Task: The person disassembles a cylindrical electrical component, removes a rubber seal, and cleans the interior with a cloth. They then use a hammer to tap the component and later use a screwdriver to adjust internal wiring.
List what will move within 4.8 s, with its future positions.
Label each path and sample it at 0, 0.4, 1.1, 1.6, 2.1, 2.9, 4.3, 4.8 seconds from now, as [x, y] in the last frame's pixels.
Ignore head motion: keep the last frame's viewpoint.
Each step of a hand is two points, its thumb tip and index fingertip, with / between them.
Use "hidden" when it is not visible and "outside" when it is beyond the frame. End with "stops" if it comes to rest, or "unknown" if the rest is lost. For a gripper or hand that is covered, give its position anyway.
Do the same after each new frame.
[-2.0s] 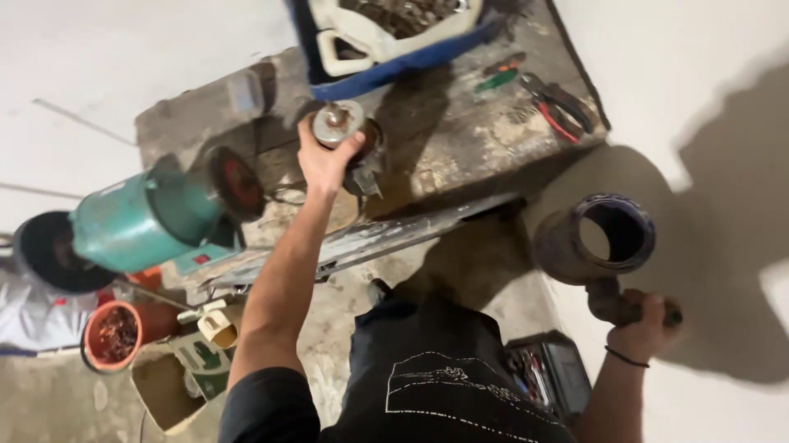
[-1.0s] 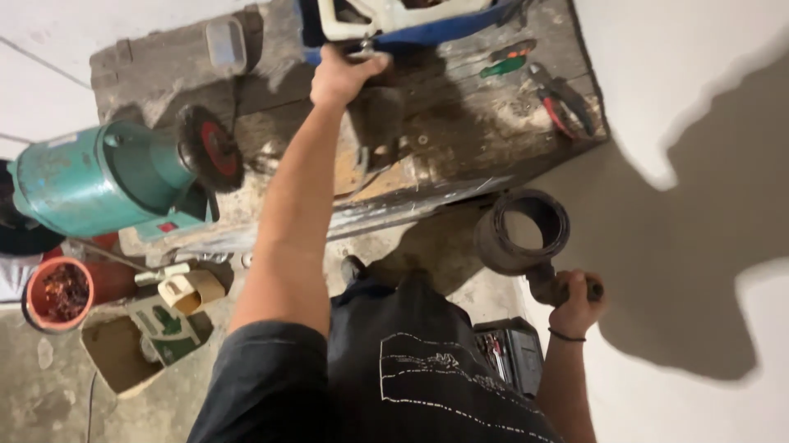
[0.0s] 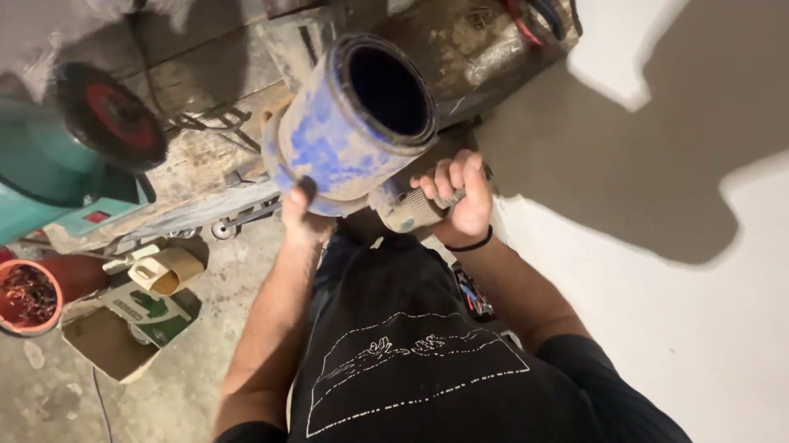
blue cylindrical pump housing: [350, 126] [397, 159] [365, 135] [359, 135] [357, 165] [455, 176] [358, 196] [309, 155]
grey elbow fitting with hose barb: [419, 207] [423, 238] [408, 239] [406, 240] [441, 229] hidden [444, 195] [397, 158]
left hand: [306, 193]/[316, 145] [334, 180]/[363, 163] [324, 187]/[329, 182] [323, 206]/[324, 182] [346, 240]/[352, 188] [391, 322]/[407, 295] [360, 228]/[291, 149] [326, 207]/[284, 158]
right hand: [483, 160]/[463, 180] [477, 243]/[469, 245] [452, 241]/[447, 209] [453, 240]/[439, 213] [469, 208]/[449, 204] [446, 163]/[420, 173] [447, 138]/[439, 134] [393, 124]/[394, 119]

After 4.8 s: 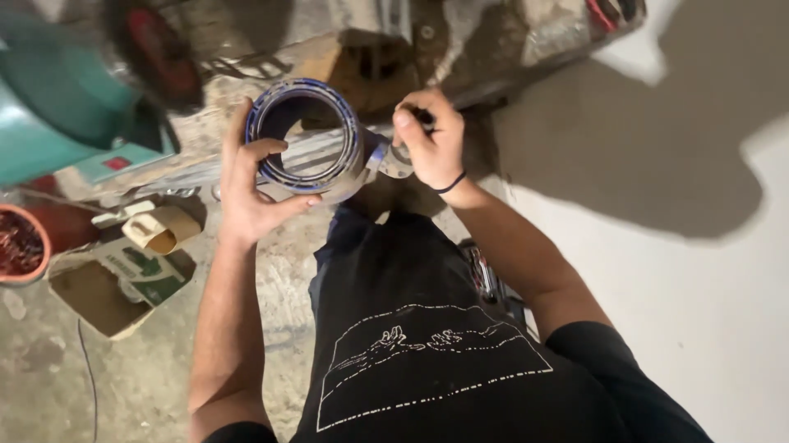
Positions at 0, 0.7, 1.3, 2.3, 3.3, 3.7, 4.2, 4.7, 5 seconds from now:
blue cylindrical pump housing: [308, 141] [273, 134] [466, 80] [486, 72] [477, 64] [483, 70] [481, 79] [470, 95] [469, 98]
grey elbow fitting with hose barb: [402, 150] [371, 154] [545, 117] [549, 90] [518, 105] [505, 104] [455, 131] [434, 137] [473, 126]
left hand: [323, 199]/[280, 143] [304, 195]/[275, 160] [485, 144]/[470, 119] [489, 111]/[525, 41] [483, 95]/[515, 37] [485, 99]/[521, 42] [472, 117]/[513, 65] [454, 126]/[507, 85] [450, 125]/[503, 84]
right hand: [400, 113]/[403, 108] [380, 120]/[384, 118] [536, 103]/[536, 105] [536, 66]/[548, 70] [524, 102]/[512, 90] [490, 121]/[486, 103] [424, 148]/[460, 141] [401, 143]/[416, 127] [482, 123]/[486, 110]

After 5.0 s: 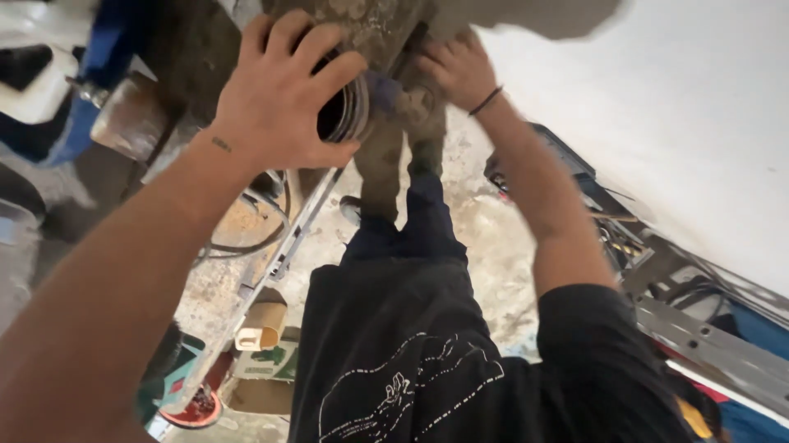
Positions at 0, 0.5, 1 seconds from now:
grey elbow fitting with hose barb: [422, 89] [420, 91] [422, 110]
right hand: [430, 76]/[422, 62] [446, 70]/[421, 54] [449, 73]/[439, 94]

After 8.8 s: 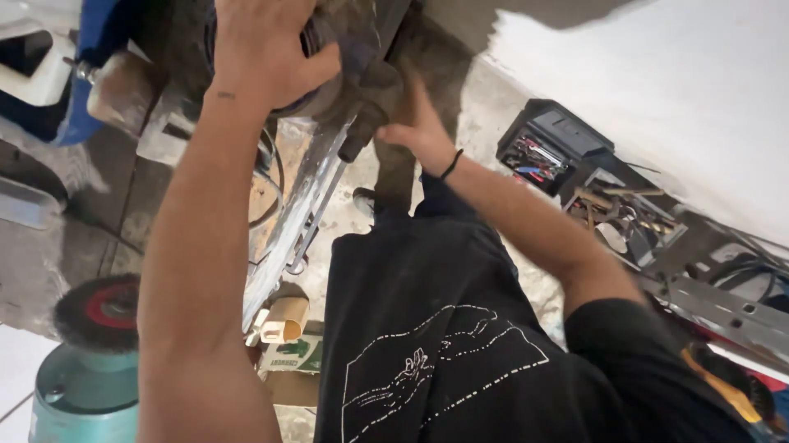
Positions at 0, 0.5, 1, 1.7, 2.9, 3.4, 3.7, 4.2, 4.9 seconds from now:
blue cylindrical pump housing: [286, 64] [283, 57] [281, 60] [295, 78] [330, 65] [330, 67] [327, 68] [298, 51] [330, 215]
grey elbow fitting with hose barb: [372, 108] [374, 106] [397, 57] [354, 113] [431, 64] [405, 98] [426, 79] [465, 126] [448, 161]
left hand: [324, 52]/outside [314, 48]/[303, 8] [312, 46]/[296, 15] [318, 49]/outside [343, 50]/outside [340, 52]/outside [339, 52]/[317, 4] [303, 105]/[263, 62] [306, 330]/[298, 304]
right hand: [381, 129]/[376, 78] [368, 101]/[374, 70] [401, 86]/[417, 29] [364, 122]/[380, 51] [415, 83]/[424, 48] [392, 160]/[384, 133] [418, 135]/[423, 120] [480, 123]/[483, 113] [449, 156]/[446, 135]

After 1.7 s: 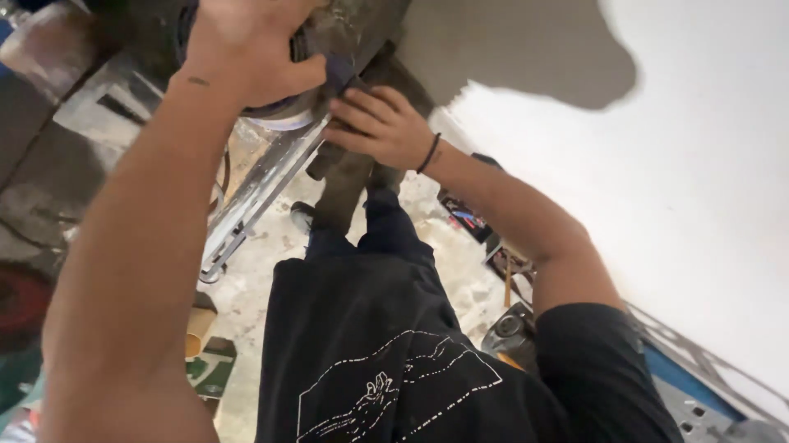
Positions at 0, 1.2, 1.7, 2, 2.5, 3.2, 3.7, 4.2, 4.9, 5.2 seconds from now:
blue cylindrical pump housing: [269, 71] [306, 65] [305, 66] [302, 67] [272, 48] [287, 230] [376, 382] [291, 393] [239, 402] [239, 402]
grey elbow fitting with hose barb: [345, 129] [422, 88] [387, 112] [411, 98] [439, 145] [416, 173] [395, 211] [363, 307] [380, 290] [340, 354]
left hand: [314, 59]/[307, 1] [341, 64]/outside [337, 65]/[318, 8] [335, 65]/[319, 13] [293, 114]/[257, 66] [268, 343]/[259, 314] [347, 419]/[351, 409] outside [352, 337]/[350, 323] [321, 372]/[307, 340]
right hand: [354, 138]/[379, 73] [404, 104]/[416, 71] [368, 171]/[363, 143] [396, 151]/[403, 136] [454, 144]/[457, 134] [418, 169]/[416, 148] [403, 209]/[400, 197] [373, 307]/[363, 294] [388, 293]/[386, 278] [360, 347]/[353, 338]

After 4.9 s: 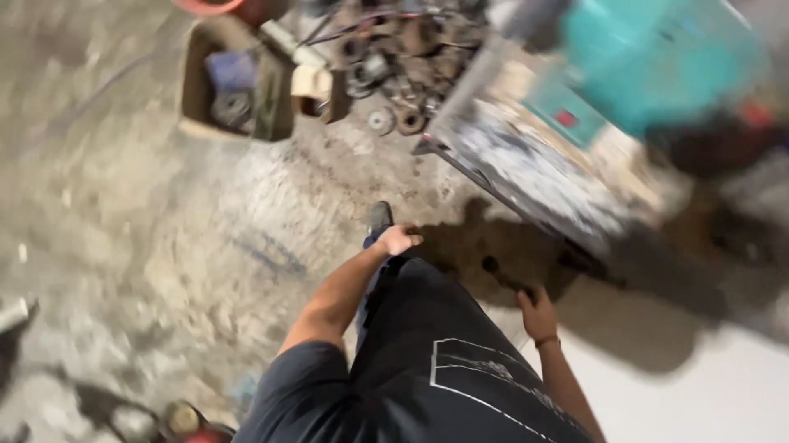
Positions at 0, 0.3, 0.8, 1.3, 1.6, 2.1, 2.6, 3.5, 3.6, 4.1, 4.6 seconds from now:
grey elbow fitting with hose barb: [508, 278] [477, 259] [634, 339] [760, 411] [765, 390] [766, 365] [784, 338] [788, 383] outside outside [772, 416]
left hand: [420, 240]/[418, 229] [449, 236]/[457, 206] [631, 344]/[639, 322] [752, 394]/[739, 364] [775, 385]/[759, 346] outside outside outside outside outside outside
right hand: [520, 291]/[525, 284] [502, 285]/[503, 273] [660, 381]/[651, 362] outside [746, 410]/outside [710, 365]/[733, 351] [729, 340]/[768, 335] [738, 388]/[720, 344] [748, 354]/[765, 335] [773, 382]/[755, 340] [714, 381]/[723, 358]

